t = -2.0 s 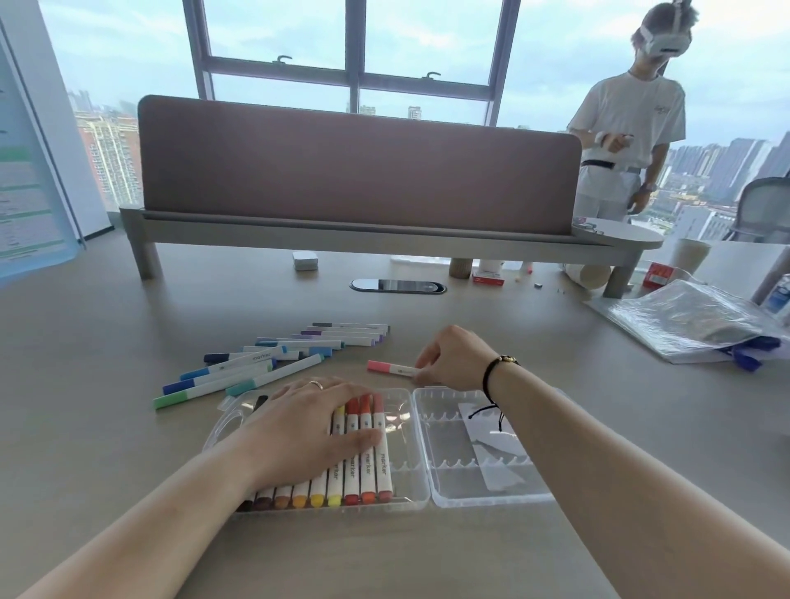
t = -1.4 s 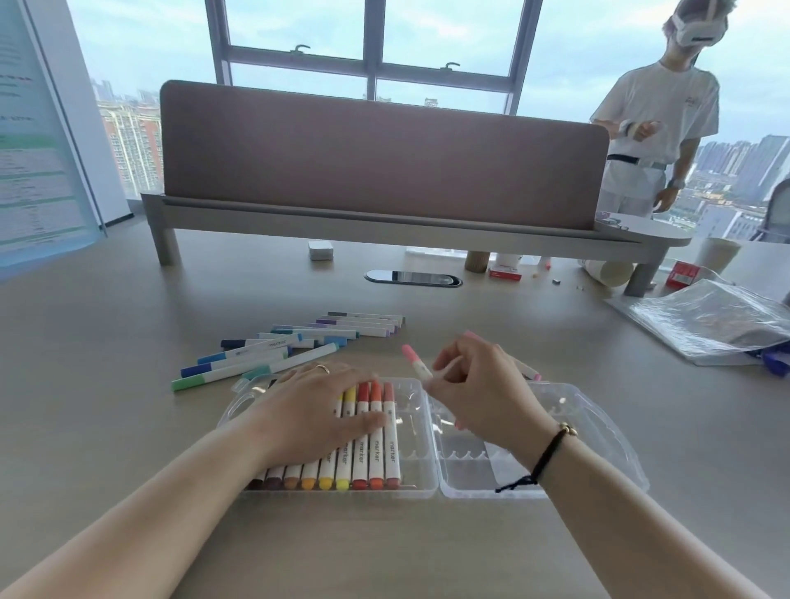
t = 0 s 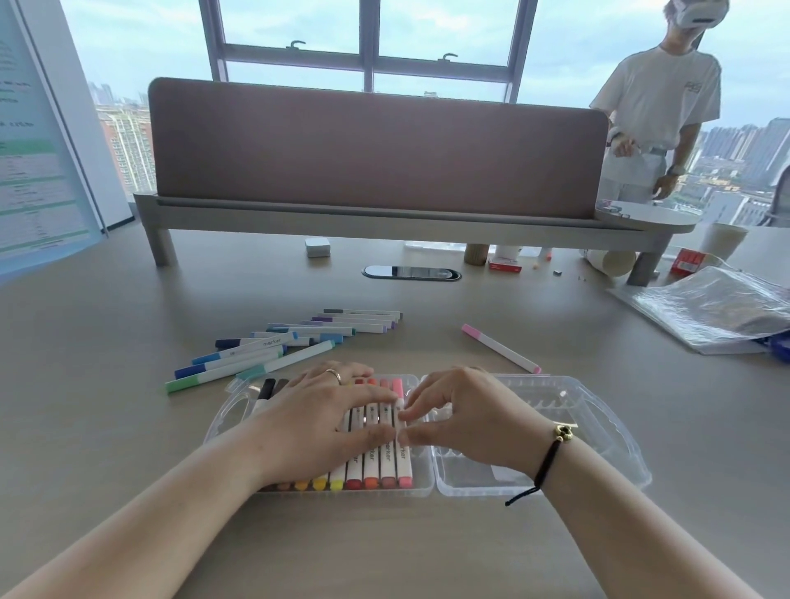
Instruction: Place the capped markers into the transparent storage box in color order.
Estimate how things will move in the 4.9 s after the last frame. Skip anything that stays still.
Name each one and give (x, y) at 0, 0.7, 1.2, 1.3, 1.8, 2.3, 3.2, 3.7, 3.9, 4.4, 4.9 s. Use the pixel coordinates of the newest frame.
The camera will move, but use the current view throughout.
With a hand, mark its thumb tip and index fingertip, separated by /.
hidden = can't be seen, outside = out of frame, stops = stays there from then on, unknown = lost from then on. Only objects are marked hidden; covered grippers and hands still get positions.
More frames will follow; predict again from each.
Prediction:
light pink capped marker: (501, 350) (492, 340) (483, 321) (466, 317) (422, 399) (411, 419) (417, 431) (417, 431) (412, 432) (309, 439) (301, 443)
left hand: (397, 427)/(401, 390) (395, 423)/(401, 386) (392, 419)/(397, 378) (389, 418)/(395, 378) (391, 418)/(392, 379) (392, 419)/(395, 379) (393, 419)/(392, 377) (393, 419)/(394, 376) (387, 417)/(391, 377) (308, 395)/(302, 390) (299, 377)/(288, 382)
right hand: (394, 433)/(398, 415) (477, 336)/(482, 333) (492, 327)/(498, 344) (471, 318)/(467, 336) (418, 408)/(416, 375) (411, 422)/(405, 376) (407, 437)/(397, 394) (404, 446)/(394, 400) (404, 446)/(391, 400) (288, 456)/(297, 402) (320, 331)/(324, 339)

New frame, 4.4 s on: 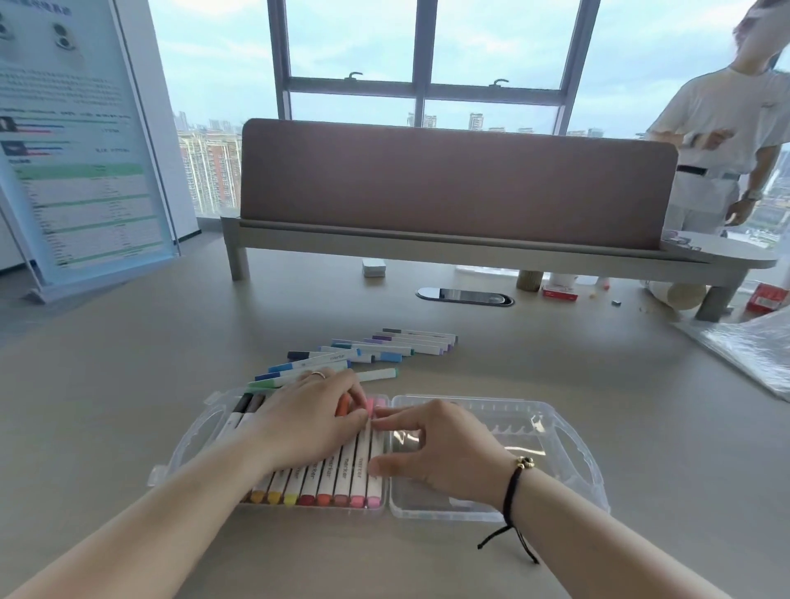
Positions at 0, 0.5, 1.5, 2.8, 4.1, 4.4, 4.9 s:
purple capped marker: (410, 341) (410, 341) (410, 341) (423, 429) (392, 452) stops
left hand: (375, 410)/(369, 405) (368, 393)/(356, 396) (363, 385)/(360, 384) (396, 397)/(395, 346) (405, 429)/(400, 374) (402, 432)/(390, 378) (402, 432)/(389, 386)
right hand: (361, 467)/(365, 416) (386, 350)/(390, 358) (408, 311)/(403, 312) (399, 424)/(426, 397) (389, 449)/(403, 452) stops

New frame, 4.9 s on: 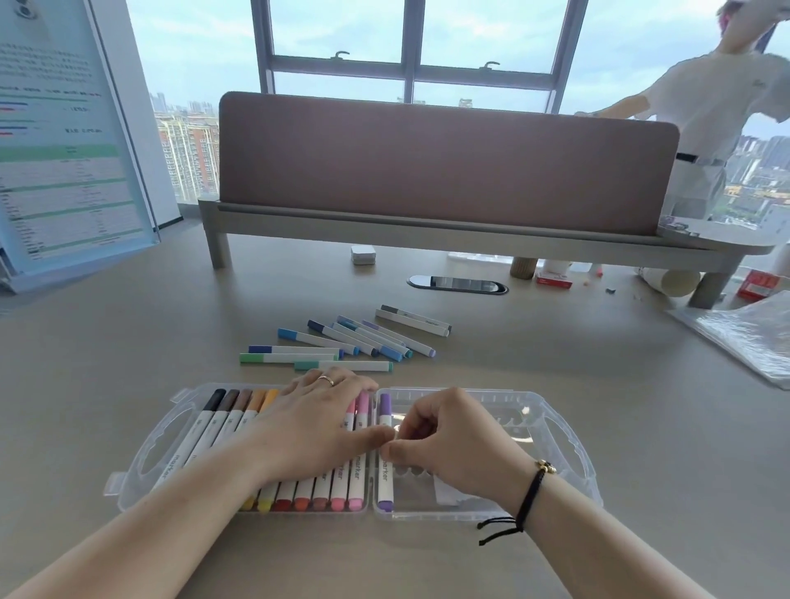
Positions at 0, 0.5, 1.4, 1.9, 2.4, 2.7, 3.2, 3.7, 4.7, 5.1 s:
lavender capped marker: (400, 338) (400, 338) (403, 359) (396, 421) (394, 445) stops
pale periwinkle capped marker: (412, 322) (412, 322) (412, 322) (412, 322) (412, 322) (412, 322) (412, 322) (403, 323) (404, 347) (403, 438)
left hand: (397, 430)/(381, 380) (394, 429)/(380, 382) (387, 388)/(366, 319) (390, 393)/(403, 352) (406, 436)/(403, 370) (405, 441)/(383, 366) (401, 430)/(382, 368) (366, 383)/(357, 355) (379, 387)/(367, 351) (403, 400)/(414, 357)
right hand: (379, 451)/(400, 454) (432, 342)/(427, 347) (414, 373)/(411, 379) (397, 433)/(389, 416) (391, 459)/(404, 438) (390, 460)/(406, 452) (387, 464)/(405, 461) (392, 319)/(394, 327) (410, 344)/(401, 340) (409, 427)/(407, 406)

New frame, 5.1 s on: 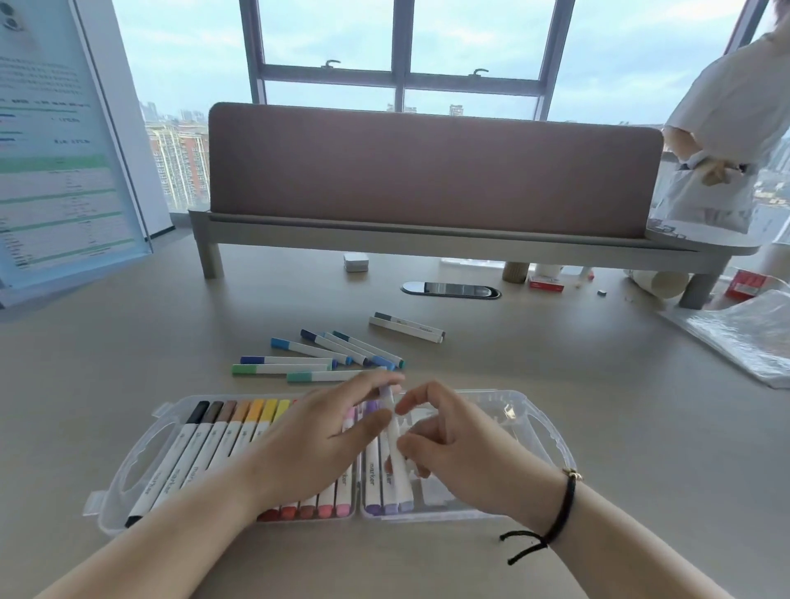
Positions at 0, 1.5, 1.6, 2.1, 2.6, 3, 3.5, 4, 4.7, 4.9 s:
navy capped marker: (333, 347) (333, 347) (333, 347) (333, 347) (333, 347) (323, 342) (327, 344) (364, 318) (434, 410) (438, 415)
left hand: (396, 409)/(406, 365) (411, 443)/(383, 375) (411, 443)/(382, 376) (405, 436)/(382, 378) (385, 418)/(374, 392) (361, 403)/(341, 384) (358, 399)/(340, 378) (359, 399)/(341, 384) (394, 407)/(385, 373) (420, 406)/(414, 369)
right hand: (402, 436)/(400, 415) (399, 456)/(414, 464) (399, 456)/(414, 463) (395, 456)/(413, 462) (384, 369)/(403, 386) (328, 339)/(327, 351) (336, 341)/(338, 350) (367, 323)/(369, 336) (437, 400)/(415, 389) (438, 408)/(421, 396)

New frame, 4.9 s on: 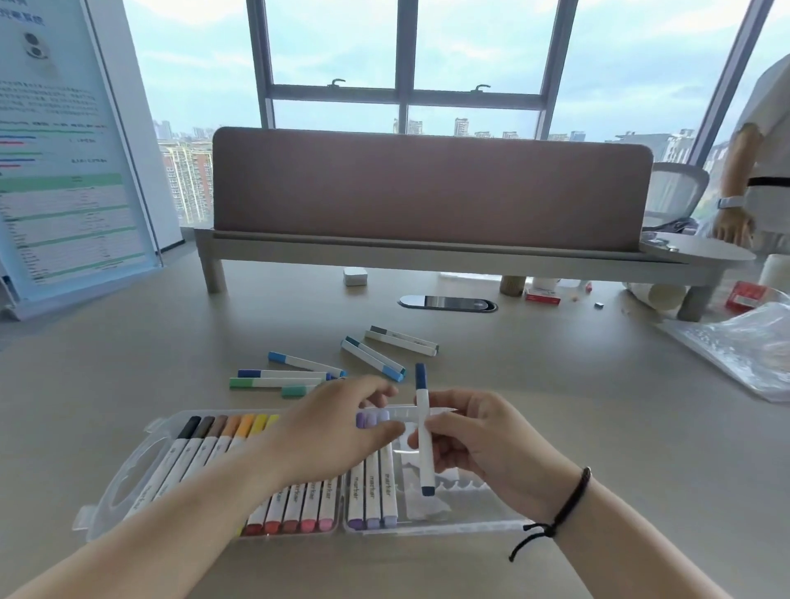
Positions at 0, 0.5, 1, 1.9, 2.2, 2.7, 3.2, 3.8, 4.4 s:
navy capped marker: (425, 429) (412, 442) (402, 469) (403, 470) (403, 469) (391, 471) stops
royal blue capped marker: (284, 374) (284, 374) (284, 374) (284, 374) (284, 374) (284, 374) (287, 371) (414, 395) (398, 442)
left hand: (407, 420)/(403, 383) (408, 410)/(405, 364) (409, 434)/(390, 372) (406, 442)/(375, 404) (404, 439)/(373, 406) (386, 433)/(353, 410) (382, 431)/(348, 414) (387, 410)/(381, 376) (401, 412)/(396, 369)
right hand: (424, 422)/(409, 410) (392, 443)/(423, 417) (380, 460)/(411, 457) (396, 465)/(415, 473) (396, 470)/(418, 473) (313, 362)/(313, 364) (317, 366)/(329, 373) (434, 426)/(427, 424) (404, 473)/(402, 444)

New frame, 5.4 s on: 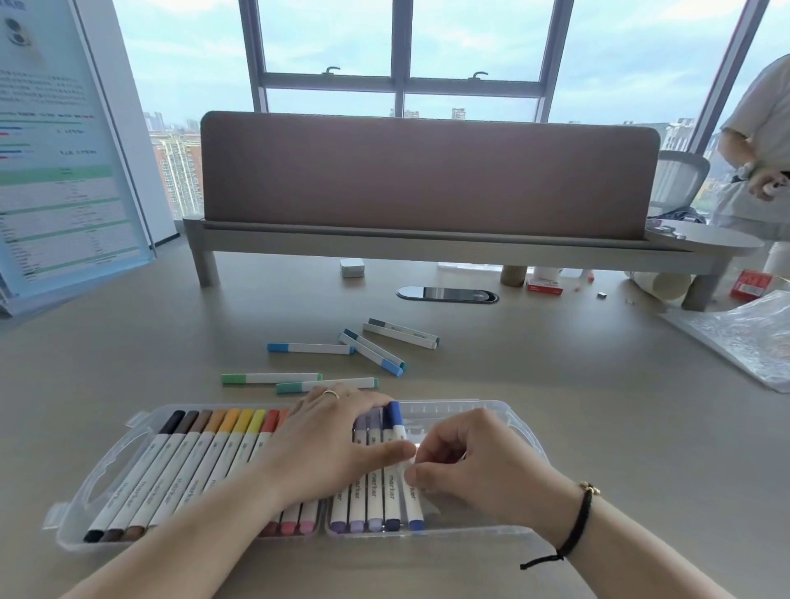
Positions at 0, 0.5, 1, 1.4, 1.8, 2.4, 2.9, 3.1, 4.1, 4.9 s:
sky blue capped marker: (311, 348) (311, 348) (311, 348) (311, 348) (312, 348) (370, 361) (418, 447) (422, 459) (422, 466) (423, 467)
left hand: (417, 449)/(392, 389) (418, 450)/(385, 385) (418, 449)/(386, 389) (403, 448)/(377, 395) (400, 438)/(374, 397) (393, 422)/(371, 383) (411, 424)/(399, 362) (421, 436)/(408, 374) (424, 443)/(400, 394) (427, 448)/(401, 396)
right hand: (401, 473)/(415, 475) (399, 476)/(416, 473) (402, 478)/(419, 475) (398, 364)/(404, 370) (331, 342)/(330, 341) (388, 385)/(397, 375) (406, 485)/(434, 451) (399, 483)/(430, 462) (413, 463)/(428, 460) (413, 463)/(432, 467)

